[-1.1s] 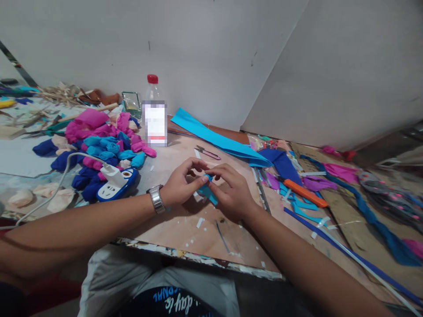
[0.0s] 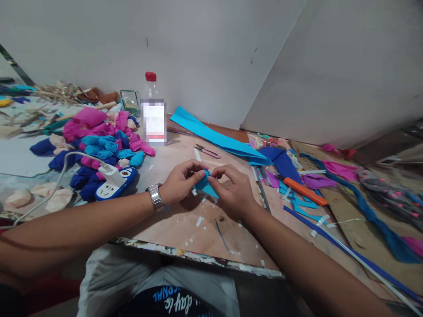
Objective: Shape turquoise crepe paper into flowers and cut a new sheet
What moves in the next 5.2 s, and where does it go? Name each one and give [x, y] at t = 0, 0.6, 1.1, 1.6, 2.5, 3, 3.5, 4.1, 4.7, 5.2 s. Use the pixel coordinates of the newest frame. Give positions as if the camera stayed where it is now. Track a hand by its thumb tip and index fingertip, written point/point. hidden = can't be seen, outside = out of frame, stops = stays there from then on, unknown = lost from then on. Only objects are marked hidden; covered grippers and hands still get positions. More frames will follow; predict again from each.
small turquoise crepe paper piece: [206, 184] [206, 183] [205, 182] [206, 182] [210, 175] [210, 172] [211, 171] [205, 182] stops
left hand: [209, 172]/[207, 171] [210, 175]/[209, 171] [207, 172]/[208, 169] [209, 174]/[207, 168] [203, 165]/[197, 165] [208, 171]/[202, 175] [211, 178]/[204, 179] [205, 177]/[205, 165] [207, 178]/[208, 170] [209, 172]/[206, 171]
right hand: [209, 178]/[211, 178] [209, 177]/[210, 177] [210, 177]/[209, 176] [209, 176]/[211, 178] [217, 173]/[214, 166] [218, 172]/[217, 163] [220, 170]/[220, 162] [209, 178]/[204, 171] [210, 181]/[210, 166] [212, 180]/[211, 163]

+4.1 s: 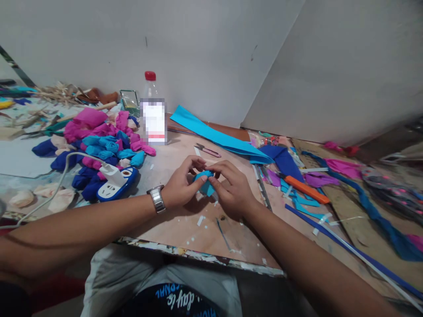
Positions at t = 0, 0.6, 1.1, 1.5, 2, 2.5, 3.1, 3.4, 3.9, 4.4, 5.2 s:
small turquoise crepe paper piece: [206, 181] [206, 180] [206, 178] [205, 178] [204, 178] [205, 178] [205, 179] [210, 168] [210, 168] [211, 167] [209, 171]
left hand: [206, 176]/[206, 164] [208, 177]/[209, 169] [209, 171]/[207, 170] [209, 170]/[207, 169] [207, 169]/[205, 168] [206, 170]/[205, 169] [209, 172]/[211, 173] [209, 170]/[199, 171] [208, 171]/[203, 178] [208, 173]/[203, 178] [205, 171]/[201, 172]
right hand: [210, 177]/[205, 170] [211, 180]/[210, 165] [213, 179]/[212, 162] [210, 179]/[211, 163] [208, 180]/[209, 176] [211, 176]/[214, 178] [207, 180]/[203, 170] [215, 172]/[217, 163] [211, 175]/[216, 166] [216, 169]/[220, 163] [210, 178]/[211, 169]

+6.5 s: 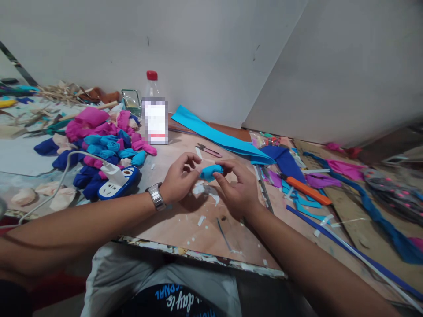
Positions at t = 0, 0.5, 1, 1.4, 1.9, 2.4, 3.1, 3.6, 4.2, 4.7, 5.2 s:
left hand: [200, 169]/[201, 164] [213, 183]/[213, 180] [216, 181]/[213, 186] [214, 181]/[211, 186] [214, 184]/[210, 191] [216, 186]/[212, 195] [215, 187]/[213, 198] [212, 181]/[207, 191] [208, 176]/[206, 184] [208, 181]/[208, 189] [207, 173]/[208, 167]
right hand: [215, 173]/[215, 164] [209, 177]/[212, 171] [209, 176]/[212, 169] [208, 176]/[210, 174] [208, 178]/[209, 181] [207, 180]/[211, 184] [207, 180]/[211, 182] [208, 179]/[207, 178] [212, 179]/[212, 162] [215, 173]/[218, 154] [213, 173]/[217, 161]

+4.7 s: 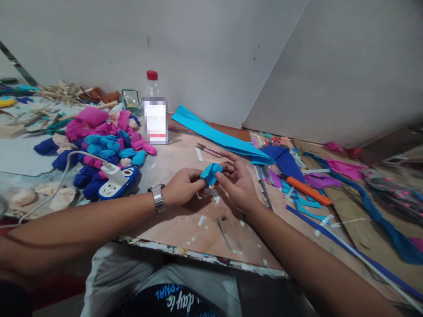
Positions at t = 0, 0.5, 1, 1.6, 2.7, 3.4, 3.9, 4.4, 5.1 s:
left hand: [208, 181]/[209, 189] [207, 173]/[208, 167] [212, 174]/[209, 167] [216, 182]/[209, 180] [211, 176]/[211, 175] [212, 178]/[209, 182] [209, 176]/[206, 182] [210, 179]/[211, 182] [212, 183]/[209, 186]
right hand: [215, 173]/[218, 154] [213, 173]/[217, 161] [212, 176]/[215, 163] [207, 180]/[214, 164] [214, 178]/[207, 176] [213, 178]/[212, 178] [211, 179]/[206, 176] [211, 178]/[215, 174] [210, 179]/[216, 160]

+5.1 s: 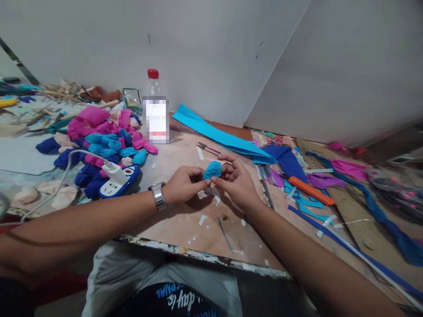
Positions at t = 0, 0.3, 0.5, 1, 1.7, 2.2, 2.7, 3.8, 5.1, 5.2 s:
small turquoise crepe paper piece: [213, 171] [213, 173] [214, 176] [212, 182] [214, 184] [214, 190] [210, 191] [211, 191] [212, 186] [211, 186]
right hand: [211, 178]/[218, 159] [211, 181]/[213, 164] [209, 182]/[211, 167] [208, 179]/[210, 177] [211, 174]/[214, 175] [209, 177]/[211, 177] [209, 179]/[211, 176] [210, 179]/[211, 175] [212, 180]/[209, 177] [213, 179]/[210, 180]

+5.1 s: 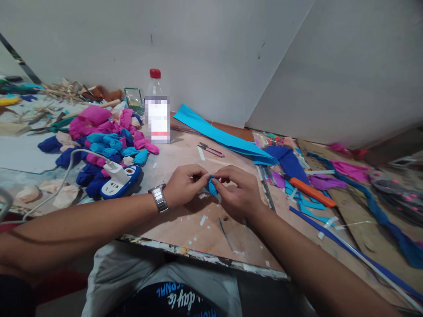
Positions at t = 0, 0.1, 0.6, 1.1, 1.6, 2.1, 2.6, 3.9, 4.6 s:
small turquoise crepe paper piece: [213, 187] [212, 187] [212, 187] [211, 187] [211, 188] [212, 185] [215, 182] [207, 177] [204, 175]
left hand: [211, 176]/[211, 182] [211, 177]/[211, 182] [210, 177]/[210, 183] [210, 176]/[209, 184] [209, 178]/[208, 184] [211, 175]/[211, 181] [211, 181]/[211, 180] [215, 184]/[214, 178] [217, 181]/[211, 173]
right hand: [214, 180]/[211, 178] [214, 180]/[211, 180] [216, 182]/[210, 180] [217, 185]/[208, 183] [214, 179]/[212, 182] [213, 178]/[214, 180] [215, 175]/[214, 175] [214, 179]/[219, 175] [212, 178]/[213, 178]

